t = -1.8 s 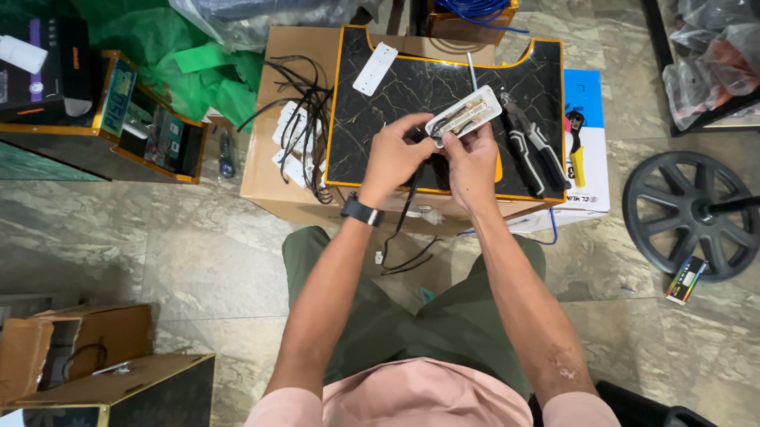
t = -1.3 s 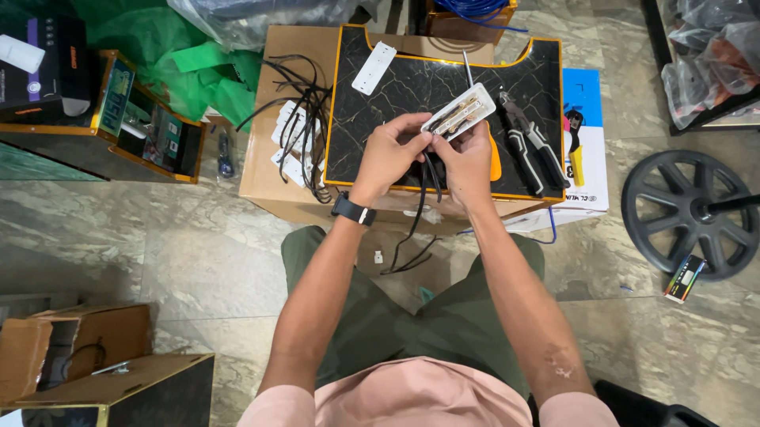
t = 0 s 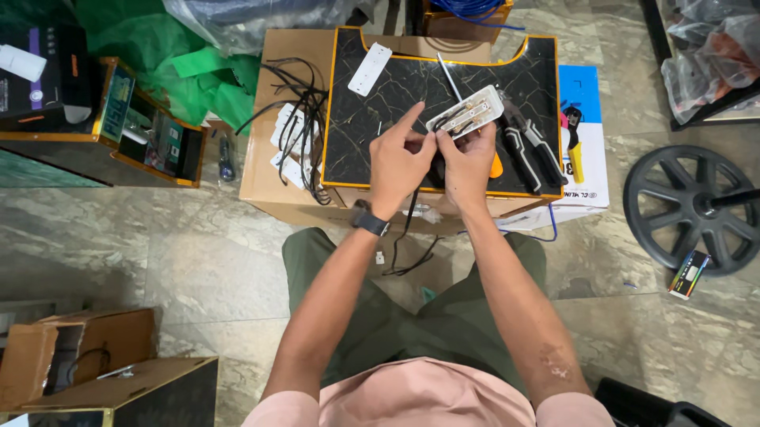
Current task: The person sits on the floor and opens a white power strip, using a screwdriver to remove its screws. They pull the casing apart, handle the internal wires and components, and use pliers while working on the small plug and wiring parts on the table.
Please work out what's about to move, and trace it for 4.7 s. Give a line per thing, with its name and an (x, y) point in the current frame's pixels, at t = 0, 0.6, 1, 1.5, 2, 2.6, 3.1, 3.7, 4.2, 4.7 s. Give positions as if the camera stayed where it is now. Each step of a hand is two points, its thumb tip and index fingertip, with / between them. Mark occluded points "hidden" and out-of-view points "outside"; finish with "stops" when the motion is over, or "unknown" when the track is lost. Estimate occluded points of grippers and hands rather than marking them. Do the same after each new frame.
white power strip body with black cord: (465, 115) (482, 109) (469, 108) (456, 89) (451, 90) (300, 79) (314, 93) (325, 87) stops
white power strip back cover: (369, 69) (369, 69) (369, 69) (369, 69) (369, 69) (369, 69) (390, 44) (400, 64) (410, 55) (357, 82)
left hand: (429, 138)/(421, 108) (448, 122)/(440, 112) (429, 119)/(433, 103) (411, 116)/(422, 87) (418, 114)/(423, 100) (266, 64)/(301, 53) (274, 67)/(299, 47) (290, 58)/(306, 37) (286, 59)/(307, 38) (293, 63)/(310, 42)
right hand: (441, 132)/(465, 113) (458, 128)/(485, 103) (444, 113)/(454, 104) (433, 90)/(443, 85) (432, 97)/(436, 87) (370, 68)/(375, 58) (364, 70)/(358, 35) (401, 86)/(370, 62) (394, 60)/(404, 49) (331, 49)/(332, 2)

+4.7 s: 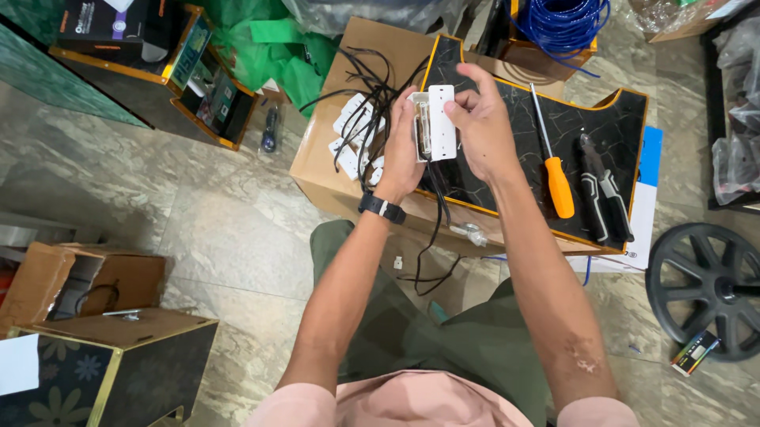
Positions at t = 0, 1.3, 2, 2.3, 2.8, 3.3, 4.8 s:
white power strip body with black cord: (422, 126) (445, 136) (422, 119) (401, 117) (423, 121) (426, 120) (433, 128)
white power strip back cover: (442, 122) (448, 134) (423, 116) (402, 113) (423, 118) (426, 117) (435, 125)
left hand: (403, 103)/(416, 86) (445, 127)/(453, 106) (412, 112)/(427, 96) (387, 110)/(400, 96) (410, 110)/(423, 99) (414, 109)/(426, 100) (425, 112)/(437, 105)
right hand: (447, 107)/(457, 73) (454, 104)/(449, 104) (425, 141)/(427, 137) (447, 144)/(443, 140) (454, 131)/(452, 127) (432, 146)/(429, 137) (449, 106)/(450, 101)

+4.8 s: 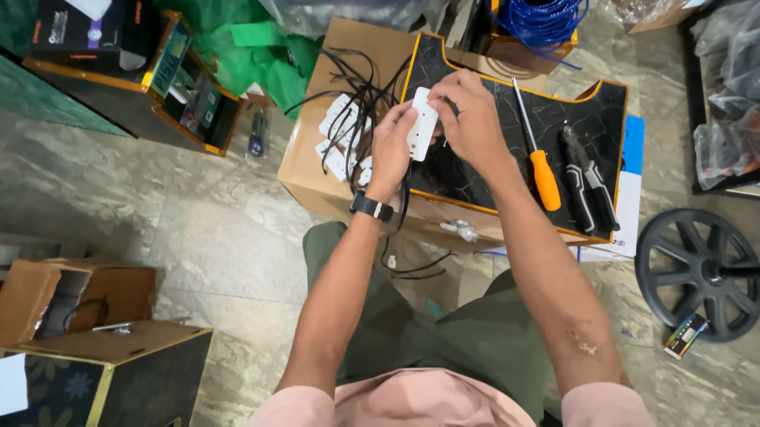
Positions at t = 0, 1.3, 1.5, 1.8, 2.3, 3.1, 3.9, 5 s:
white power strip body with black cord: (420, 126) (474, 135) (467, 124) (453, 130) (456, 127) (458, 121) (473, 123) (473, 125)
white power strip back cover: (422, 123) (474, 131) (468, 120) (452, 125) (455, 124) (460, 117) (475, 120) (476, 123)
orange-handled screwdriver: (534, 145) (534, 145) (534, 145) (534, 145) (534, 145) (534, 145) (620, 74) (573, 64)
left hand: (412, 111)/(423, 103) (480, 113)/(480, 120) (471, 106)/(471, 106) (453, 110)/(461, 105) (443, 150)/(459, 111) (440, 130)/(468, 104) (462, 150)/(487, 120) (477, 140)/(488, 117)
right hand: (435, 104)/(435, 98) (496, 148)/(501, 127) (485, 135)/(495, 115) (475, 134)/(479, 122) (472, 136)/(482, 113) (482, 144)/(477, 139) (611, 76)/(664, 41) (568, 40)/(619, 5)

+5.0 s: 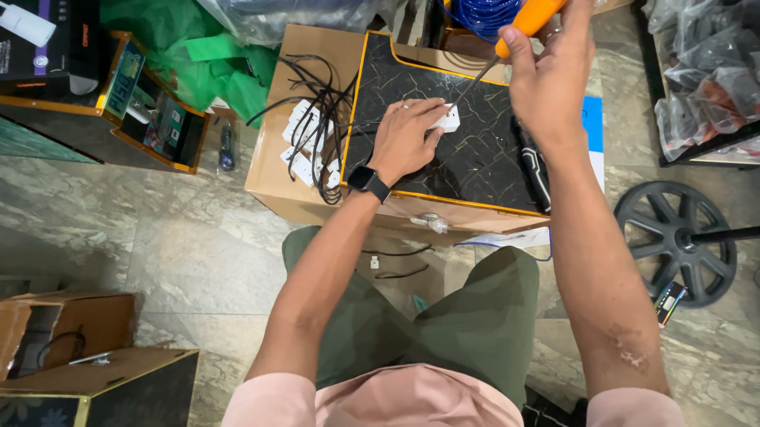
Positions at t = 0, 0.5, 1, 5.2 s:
orange-handled screwdriver: (503, 50) (498, 49) (489, 53) (497, 48)
left hand: (438, 134)/(446, 110) (438, 132)/(447, 113) (438, 134)/(447, 114) (413, 133)/(414, 118)
right hand: (504, 28)/outside (499, 30)/outside (491, 3)/outside (526, 4)/outside

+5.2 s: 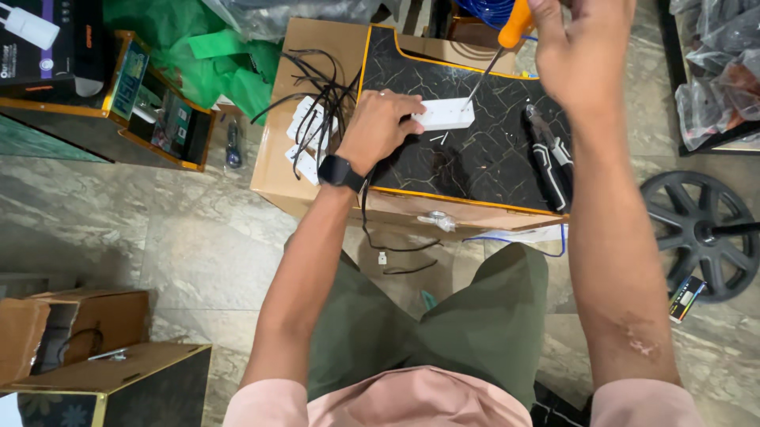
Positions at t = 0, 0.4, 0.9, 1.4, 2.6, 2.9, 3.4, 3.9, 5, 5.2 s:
orange-handled screwdriver: (506, 42) (515, 34) (518, 40) (511, 30) (503, 34) (508, 30) (508, 33) (513, 24) (463, 36) (456, 45)
right hand: outside outside outside outside outside outside outside (510, 12)/outside (467, 22)/outside (471, 26)/outside

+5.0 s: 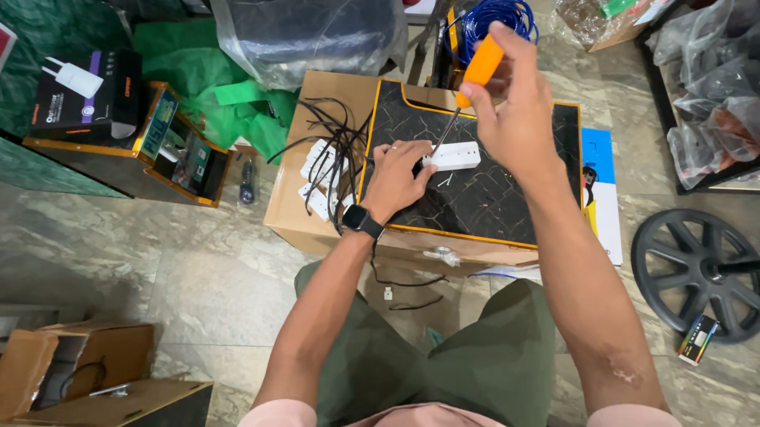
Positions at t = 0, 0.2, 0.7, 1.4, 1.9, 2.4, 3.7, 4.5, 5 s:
orange-handled screwdriver: (464, 97) (458, 104) (463, 104) (466, 106) (474, 105) (468, 100) (469, 99) (480, 105) (471, 102)
right hand: (467, 86)/(497, 31) (471, 89)/(485, 46) (451, 85)/(486, 38) (471, 74)/(496, 44) (484, 58)/(510, 46) (486, 59)/(500, 42) (481, 64)/(501, 38) (490, 58)/(521, 50) (480, 60)/(503, 41)

